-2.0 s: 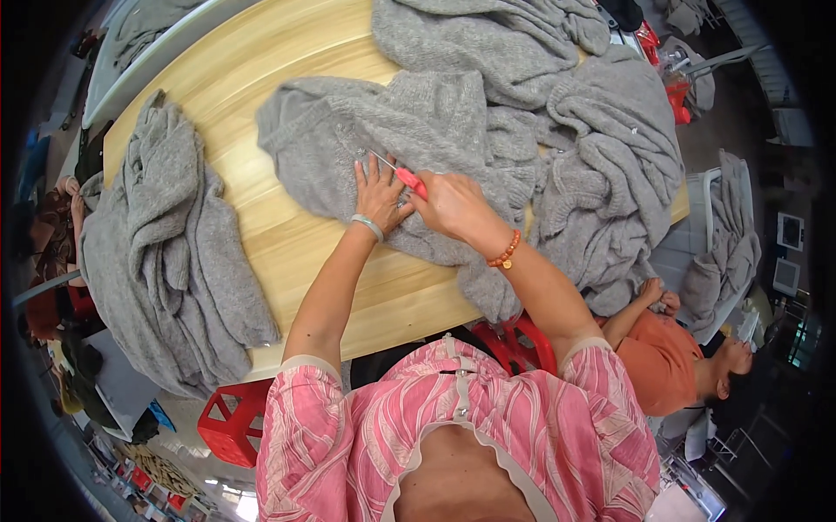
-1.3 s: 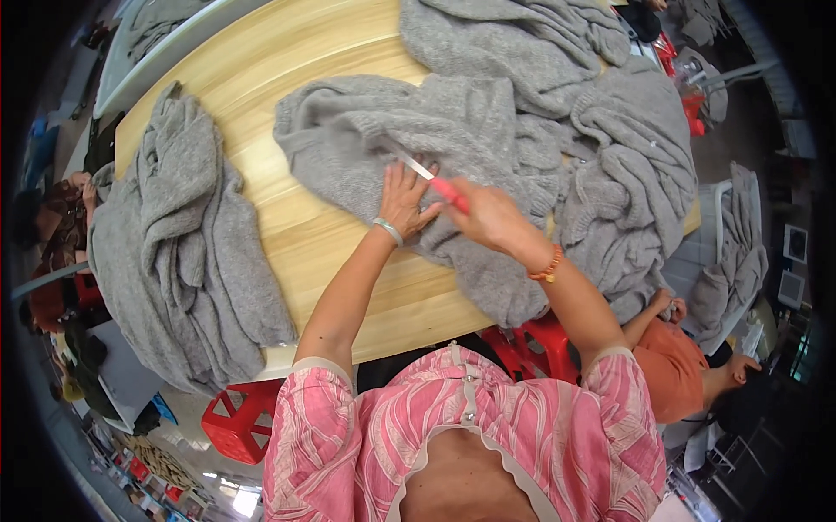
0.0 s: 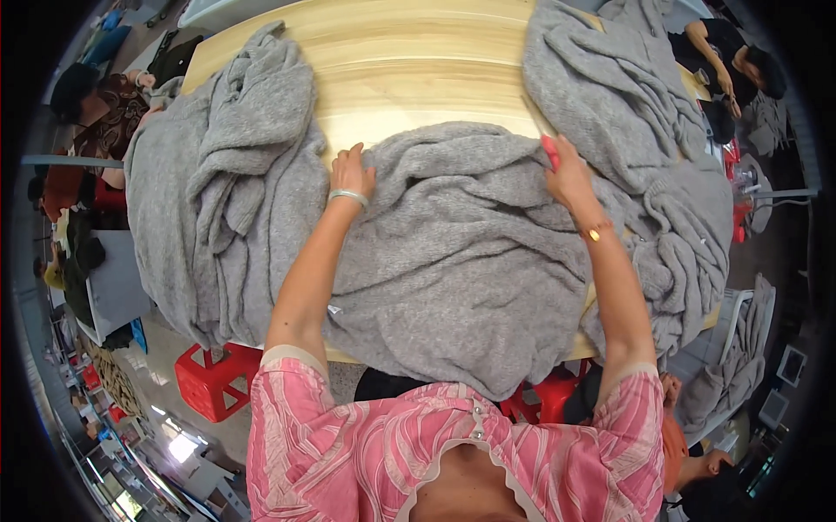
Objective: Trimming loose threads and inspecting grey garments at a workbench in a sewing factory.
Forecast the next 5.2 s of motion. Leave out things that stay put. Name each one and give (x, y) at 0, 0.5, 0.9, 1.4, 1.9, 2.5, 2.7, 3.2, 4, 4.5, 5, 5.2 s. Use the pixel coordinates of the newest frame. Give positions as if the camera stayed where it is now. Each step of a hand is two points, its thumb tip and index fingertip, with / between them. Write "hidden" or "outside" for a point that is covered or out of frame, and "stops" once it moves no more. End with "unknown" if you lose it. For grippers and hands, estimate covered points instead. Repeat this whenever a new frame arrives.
red-handled scissors: (547, 141) (578, 292) (569, 319) (525, 246) (430, 207) (518, 246) (529, 290) (504, 369) (651, 309) (705, 275) (711, 251) (708, 175)
grey knit cardigan: (457, 254) (475, 256) (481, 263) (476, 259) (494, 257) (494, 257) (494, 257) (504, 273) (655, 301) (668, 239) stops
grey knit cardigan: (601, 104) (601, 104) (601, 104) (601, 104) (601, 104) (601, 104) (601, 104) (601, 104) (601, 104) (601, 104) (595, 111) (546, 122)
left hand: (366, 164)/(360, 145) (378, 203)/(369, 171) (388, 198)/(386, 168) (468, 205)/(470, 171) (464, 208)/(471, 176) (437, 206)/(440, 168) (376, 289)/(386, 225) (404, 301)/(403, 269) (587, 357)/(646, 369) (641, 202)/(665, 174) (586, 154)/(588, 133) (515, 184)/(518, 159)
right hand: (551, 165)/(554, 137) (590, 308)/(584, 292) (568, 338)/(574, 315) (530, 271)/(538, 253) (448, 228)/(462, 224) (517, 274)/(524, 266) (530, 315)/(536, 306) (510, 386)/(509, 375) (676, 353)/(682, 332) (697, 288)/(704, 279) (705, 270)/(715, 246) (707, 196)/(711, 178)

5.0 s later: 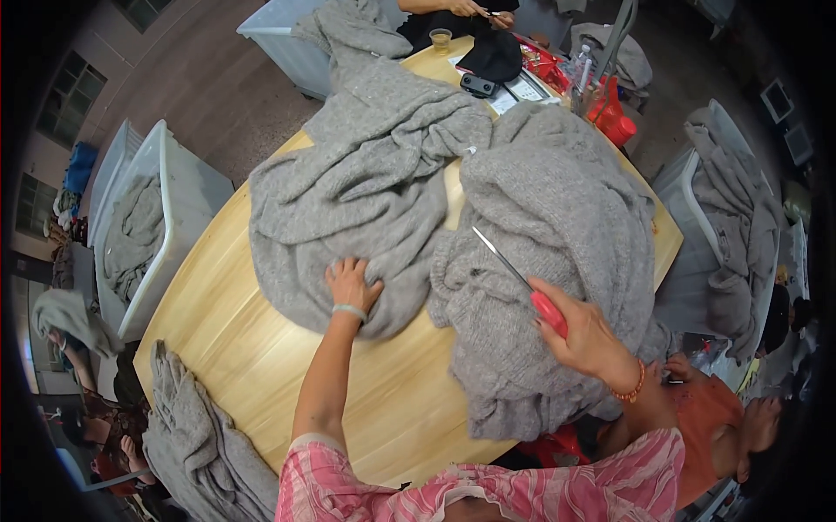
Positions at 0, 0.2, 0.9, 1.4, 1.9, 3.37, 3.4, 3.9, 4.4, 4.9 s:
red-handled scissors: (534, 294) (465, 202) (394, 221) (380, 388) (406, 437) (375, 481) (372, 485) (364, 499) (368, 501) (364, 480)
grey knit cardigan: (346, 248) (325, 298) (292, 348) (282, 379) (238, 400) stops
grey knit cardigan: (398, 124) (398, 124) (344, 175) (315, 277) (323, 299) (289, 451) (292, 452) (303, 440) (307, 428) (305, 427)
left hand: (378, 283)/(365, 264) (343, 367)/(327, 349) (343, 405)/(321, 391) (346, 415)/(326, 402) (346, 412)/(329, 385) (308, 465)/(291, 452) (309, 458)/(292, 447) (312, 451)/(302, 443) (320, 439)/(316, 438) (322, 420)/(318, 421)
right hand: (542, 325)/(537, 280) (481, 232)/(474, 196) (410, 227)/(400, 217) (394, 399)/(381, 381) (414, 448)/(409, 425) (387, 494)/(379, 474) (384, 498)/(376, 479) (376, 512)/(369, 494) (381, 515)/(375, 496) (378, 493)/(376, 476)

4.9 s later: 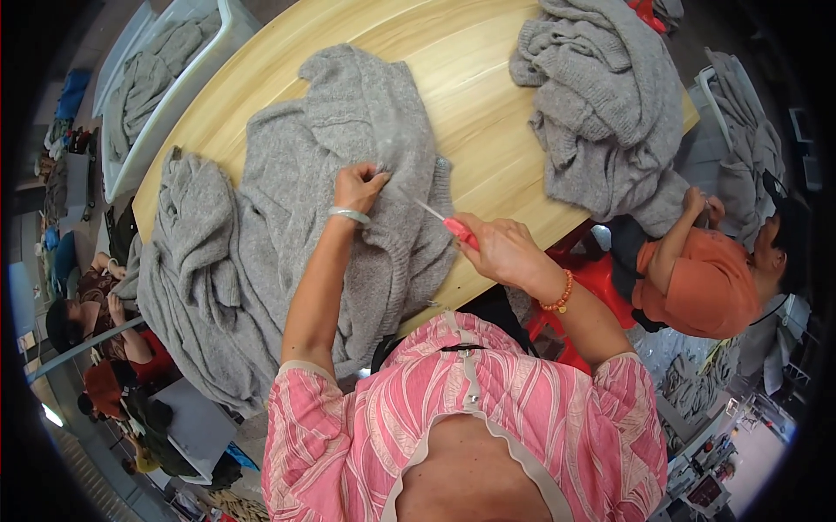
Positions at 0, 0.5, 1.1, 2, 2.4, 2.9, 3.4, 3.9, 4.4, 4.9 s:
red-handled scissors: (448, 223) (452, 207) (435, 179) (436, 248) (428, 293) (465, 307) (502, 303) (460, 286) (436, 270) (659, 181)
grey knit cardigan: (368, 176) (371, 175) (366, 165) (373, 160) (363, 182) (379, 178) (391, 206) (418, 250) (394, 248) (432, 249)
left hand: (386, 175)/(379, 180) (371, 131)/(370, 145) (367, 120)/(369, 128) (365, 173)/(354, 161) (367, 209)/(360, 223) (384, 218)/(377, 215) (443, 232)/(431, 237) (458, 279)/(454, 269) (406, 286)/(402, 269) (369, 322)/(371, 312)
right hand: (465, 242)/(463, 218) (467, 229)/(462, 198) (451, 198)/(455, 190) (448, 274)/(455, 265) (447, 311)/(445, 299) (478, 327)/(482, 312) (505, 324)/(509, 301) (466, 313)/(466, 279) (440, 297)/(448, 284) (625, 211)/(624, 210)

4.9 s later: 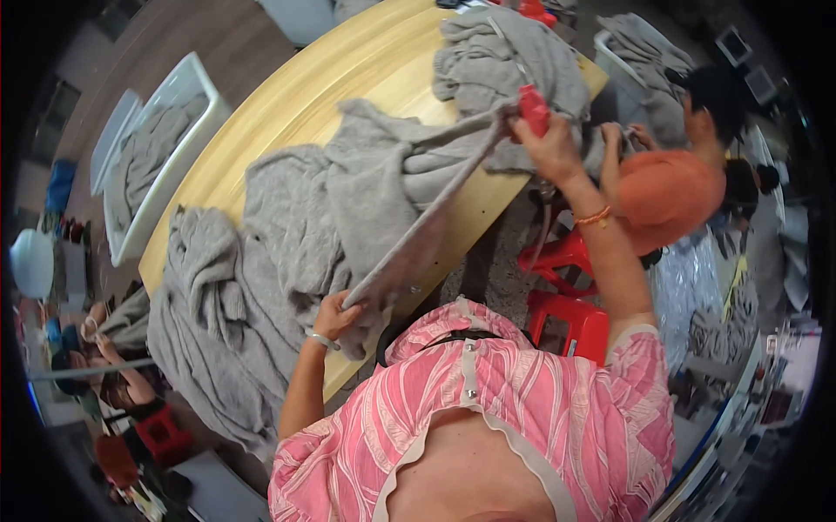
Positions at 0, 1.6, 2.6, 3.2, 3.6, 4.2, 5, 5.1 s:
red-handled scissors: (528, 90) (448, 268) (440, 280) (440, 289) (446, 272) (412, 298) (440, 261) (443, 249)
grey knit cardigan: (392, 202) (402, 180) (397, 179) (395, 181) (389, 190) (393, 185) (387, 179) (384, 179)
left hand: (362, 307)/(363, 301) (398, 274)/(380, 245) (382, 261)/(387, 248) (383, 234)/(385, 232) (355, 198)/(359, 188) (362, 256)/(368, 249) (380, 271)/(387, 261) (378, 257)/(379, 249)
right hand: (514, 120)/(519, 125) (456, 283)/(454, 279) (459, 295)/(461, 287) (461, 303)/(462, 291) (454, 291)/(452, 271) (430, 318)/(430, 305) (454, 278)/(448, 266) (461, 265)/(453, 254)

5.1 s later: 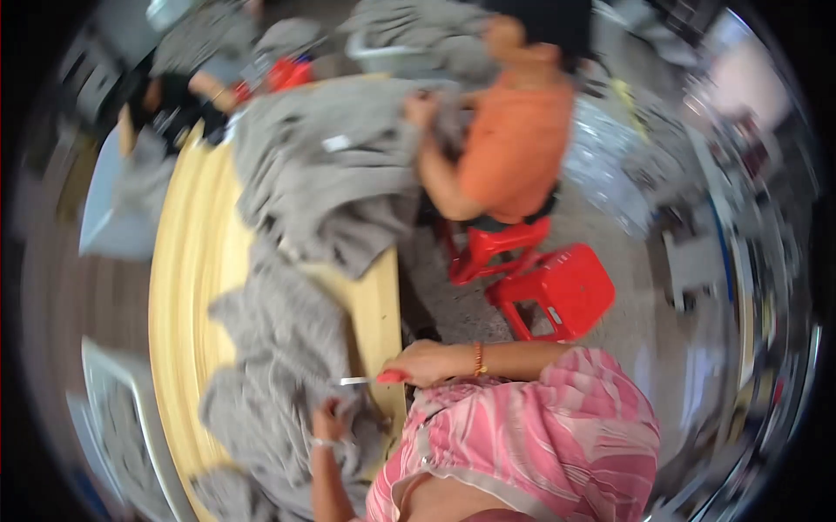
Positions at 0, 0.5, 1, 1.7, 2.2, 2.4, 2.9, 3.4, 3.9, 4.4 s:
red-handled scissors: (379, 378) (407, 313) (371, 312) (297, 404) (317, 383) (337, 357) (347, 334) (294, 325) (352, 299) (368, 309)
grey knit cardigan: (246, 418) (246, 418) (246, 418) (246, 418) (246, 418) (246, 418) (246, 418) (246, 418) (292, 403) (297, 402)
grey knit cardigan: (294, 339) (306, 331) (280, 330) outside outside outside outside stops
left hand: (343, 408)/(339, 402) (284, 332)/(278, 333) (257, 403)/(237, 380) unknown
right hand: (403, 378)/(390, 373) (429, 316)/(408, 305) (388, 316)/(371, 305) (315, 407)/(295, 402) (333, 391)/(317, 381) (353, 368)/(342, 352) (360, 341)/(352, 327) (311, 326)/(315, 317) (363, 306)/(357, 294) (379, 316)/(371, 303)

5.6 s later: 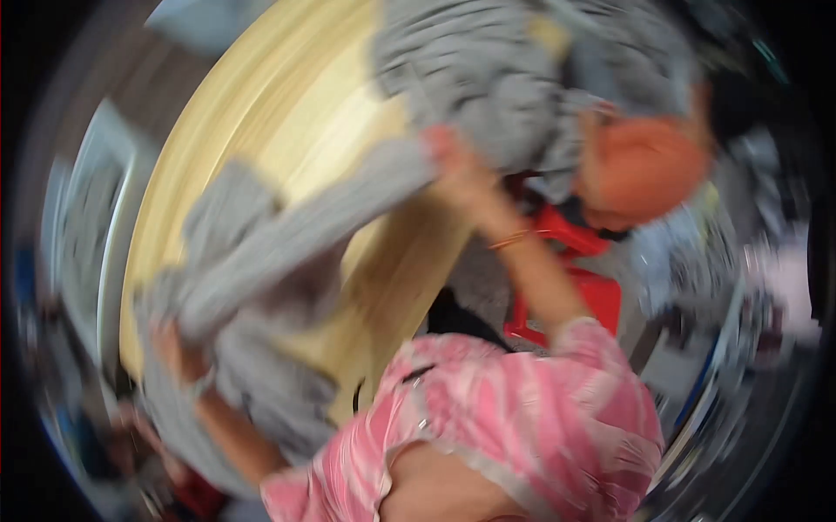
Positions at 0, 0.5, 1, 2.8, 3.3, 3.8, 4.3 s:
red-handled scissors: (431, 137) (433, 237) (379, 311) (590, 330) (585, 336) (575, 325) (582, 326)
grey knit cardigan: (281, 254) (307, 273) (312, 268) (315, 252) stops
left hand: (200, 315)/(177, 301) (300, 299)/(286, 293) (322, 297)/(315, 290) (311, 312)/(282, 308) (332, 314)/(306, 295) (338, 327)/(310, 306) (328, 342)/(321, 329)
right hand: (441, 150)/(434, 139) (441, 252)/(436, 228) (400, 322)/(385, 300) (582, 337)/(580, 337) (582, 340)/(578, 344) (571, 326)/(577, 326) (573, 322)/(588, 312)

